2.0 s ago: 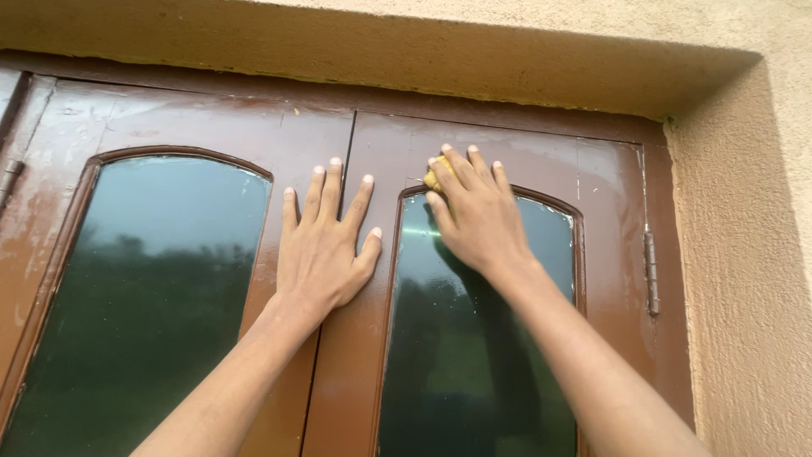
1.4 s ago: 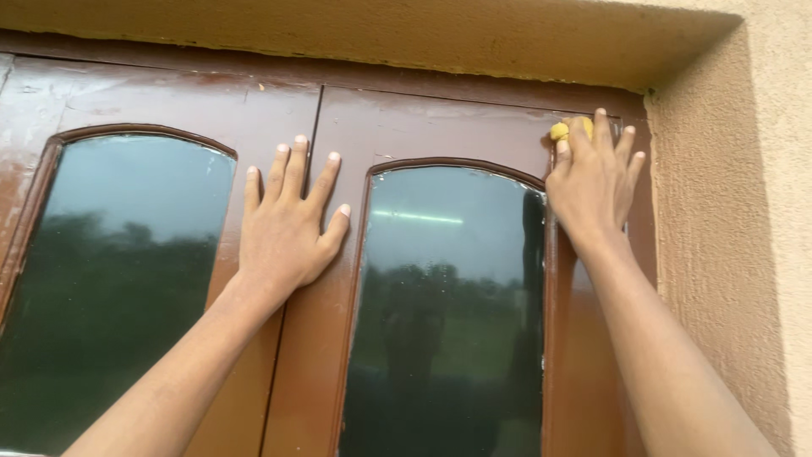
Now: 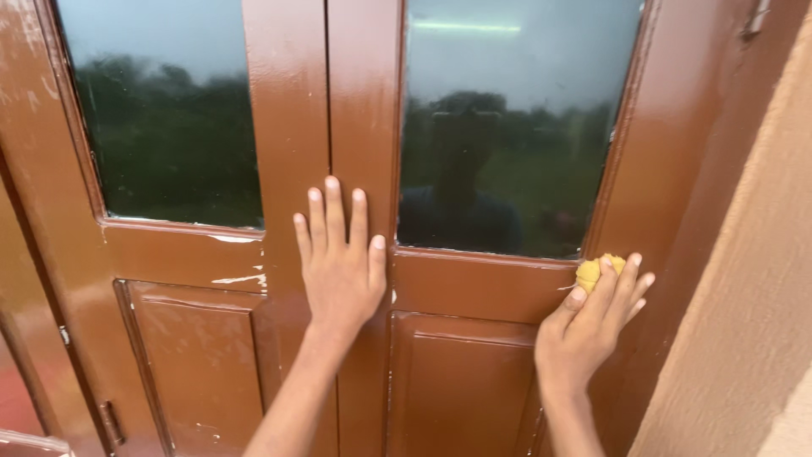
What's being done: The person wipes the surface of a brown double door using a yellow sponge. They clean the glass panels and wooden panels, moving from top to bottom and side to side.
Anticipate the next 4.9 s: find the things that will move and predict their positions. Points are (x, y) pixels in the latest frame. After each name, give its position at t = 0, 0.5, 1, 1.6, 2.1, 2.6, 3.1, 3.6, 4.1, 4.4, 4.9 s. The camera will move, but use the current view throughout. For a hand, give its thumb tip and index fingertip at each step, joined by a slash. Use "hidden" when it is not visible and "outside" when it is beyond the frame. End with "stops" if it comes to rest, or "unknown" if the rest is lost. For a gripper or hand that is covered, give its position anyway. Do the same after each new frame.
yellow sponge: (599, 273) (469, 326) (384, 367) (396, 374) outside outside (528, 426) (549, 356) (457, 338) (429, 331) (380, 263)
left hand: (376, 236)/(355, 191) (340, 307)/(332, 269) (337, 331)/(339, 292) (345, 368)/(340, 340) (352, 379)/(342, 356) (368, 400)/(351, 371) (417, 394)/(400, 370) (423, 356)/(412, 319) (360, 343)/(364, 306) (351, 337)/(358, 305) (301, 294)/(299, 253)
right hand: (585, 290)/(608, 259) (454, 332)/(473, 312) (380, 374)/(384, 353) (384, 402)/(389, 381) outside outside (521, 442)/(533, 428) (538, 363)/(556, 351) (445, 351)/(454, 331) (413, 348)/(428, 329) (360, 287)/(366, 261)

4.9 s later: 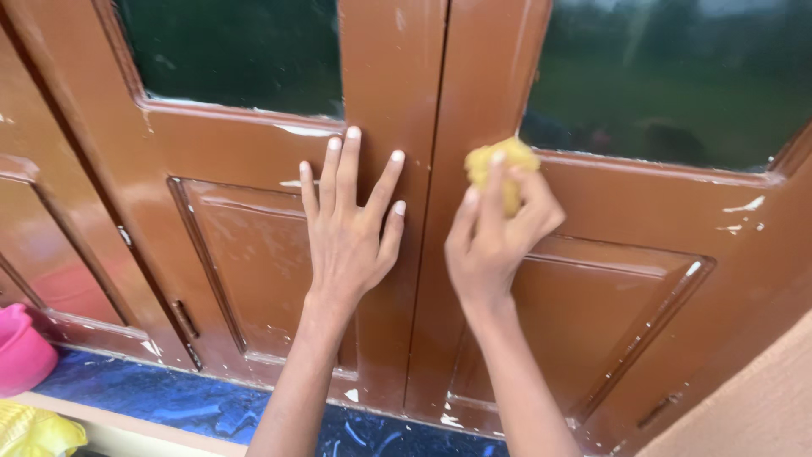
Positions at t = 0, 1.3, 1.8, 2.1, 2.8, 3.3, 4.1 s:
yellow sponge: (501, 170) (348, 12) (363, 103) (277, 110) (185, 176) (202, 226) (190, 216)
left hand: (396, 206)/(397, 155) (256, 102)/(234, 36) (208, 123)/(173, 57) (129, 95)/(58, 28) (75, 128)/(67, 84) (117, 169)/(89, 128) (120, 184)/(103, 147)
right hand: (470, 200)/(485, 167) (335, 62)/outside (343, 124)/(367, 75) (252, 124)/(276, 85) (192, 198)/(198, 165) (210, 232)/(229, 203) (190, 227)/(178, 194)

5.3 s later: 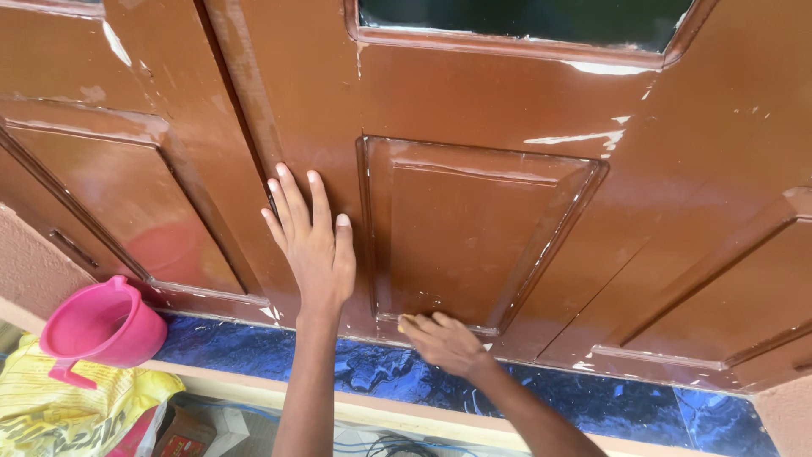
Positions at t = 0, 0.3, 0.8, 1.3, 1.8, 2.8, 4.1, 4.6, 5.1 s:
yellow sponge: (407, 321) (468, 326) (502, 239) (483, 188) (406, 245) (482, 270) (542, 184) (543, 198) (358, 77)
left hand: (340, 217)/(311, 174) (359, 216)/(323, 179) (385, 202)/(395, 163) (370, 190)/(364, 145) (358, 191)/(356, 149) (357, 234)/(350, 185) (370, 146)/(350, 123) (334, 132)/(321, 105) (219, 40)/outside
right hand: (421, 343)/(407, 324) (477, 344)/(463, 327) (501, 249)/(512, 225) (467, 215)/(477, 183) (410, 261)/(410, 234) (459, 292)/(479, 269) (524, 195)/(552, 160) (533, 204)/(565, 193) (349, 111)/(349, 63)

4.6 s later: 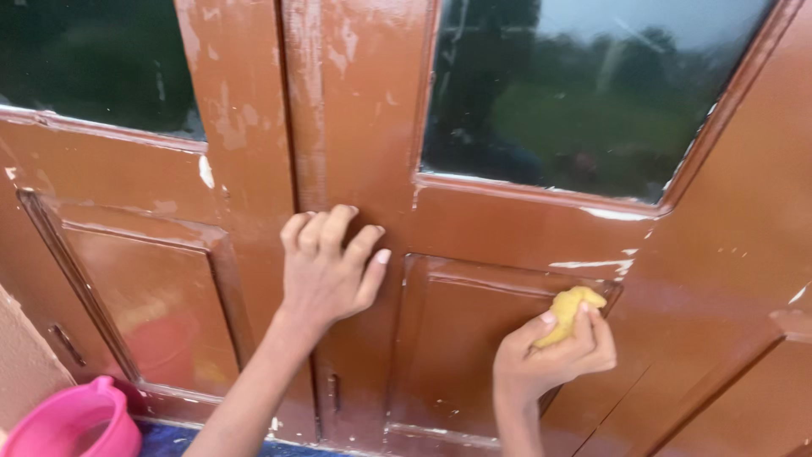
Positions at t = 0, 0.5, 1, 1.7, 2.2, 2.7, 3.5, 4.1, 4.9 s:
yellow sponge: (568, 312) (413, 207) (341, 154) (305, 26) outside outside outside outside outside
left hand: (384, 248)/(377, 227) (302, 176)/(299, 120) (269, 155)/(242, 89) (207, 83)/outside outside outside outside outside outside
right hand: (560, 318)/(589, 309) (399, 232)/(408, 197) (358, 186)/(344, 126) (320, 70)/outside outside outside outside outside outside

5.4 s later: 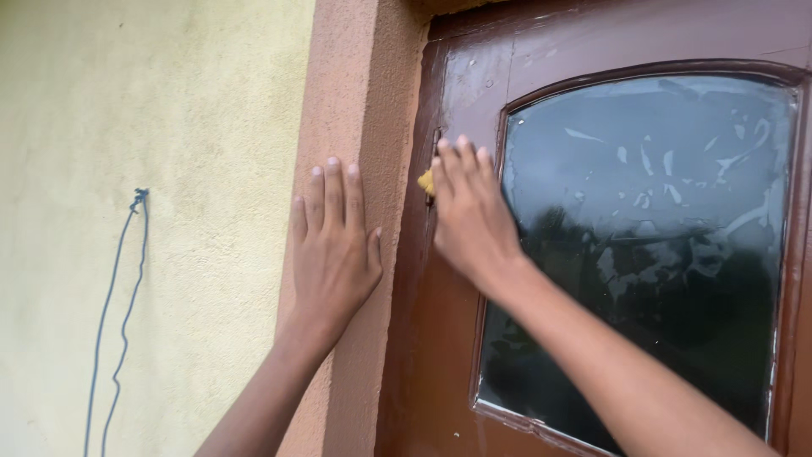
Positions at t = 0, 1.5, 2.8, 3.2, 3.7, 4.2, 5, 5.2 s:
yellow sponge: (429, 183) (378, 424) hidden outside outside outside outside outside
left hand: (377, 230)/(348, 165) (347, 336)/(335, 285) outside outside outside outside/(504, 426) outside/(467, 435) outside/(454, 451)
right hand: (454, 212)/(441, 165) (408, 452)/(381, 409) outside outside outside outside outside outside

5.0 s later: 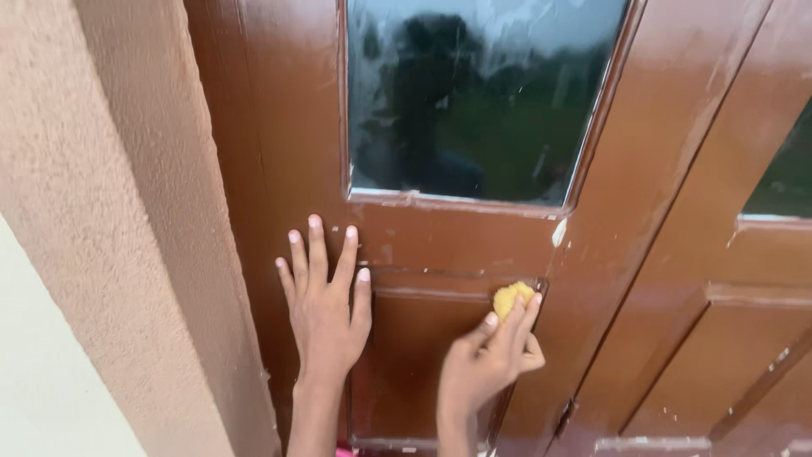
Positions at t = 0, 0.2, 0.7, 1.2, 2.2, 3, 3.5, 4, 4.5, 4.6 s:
yellow sponge: (513, 301) (425, 316) (392, 313) (388, 377) (460, 293) (581, 321) (563, 325) (569, 361) (638, 271) (628, 273)
left hand: (359, 273)/(350, 232) (337, 292)/(339, 250) (325, 304)/(320, 263) (335, 337)/(317, 297) (396, 303)/(391, 257) (489, 291)/(475, 241) (499, 321)/(480, 286) (505, 368)/(502, 328) (555, 285)/(559, 238) (563, 277)/(565, 227)
right hand: (492, 325)/(516, 302) (414, 319)/(441, 301) (379, 344)/(388, 314) (366, 394)/(379, 366) (457, 308)/(484, 279) (570, 349)/(592, 313) (573, 355)/(568, 323) (602, 388)/(570, 362) (636, 288)/(655, 252) (627, 298)/(638, 262)

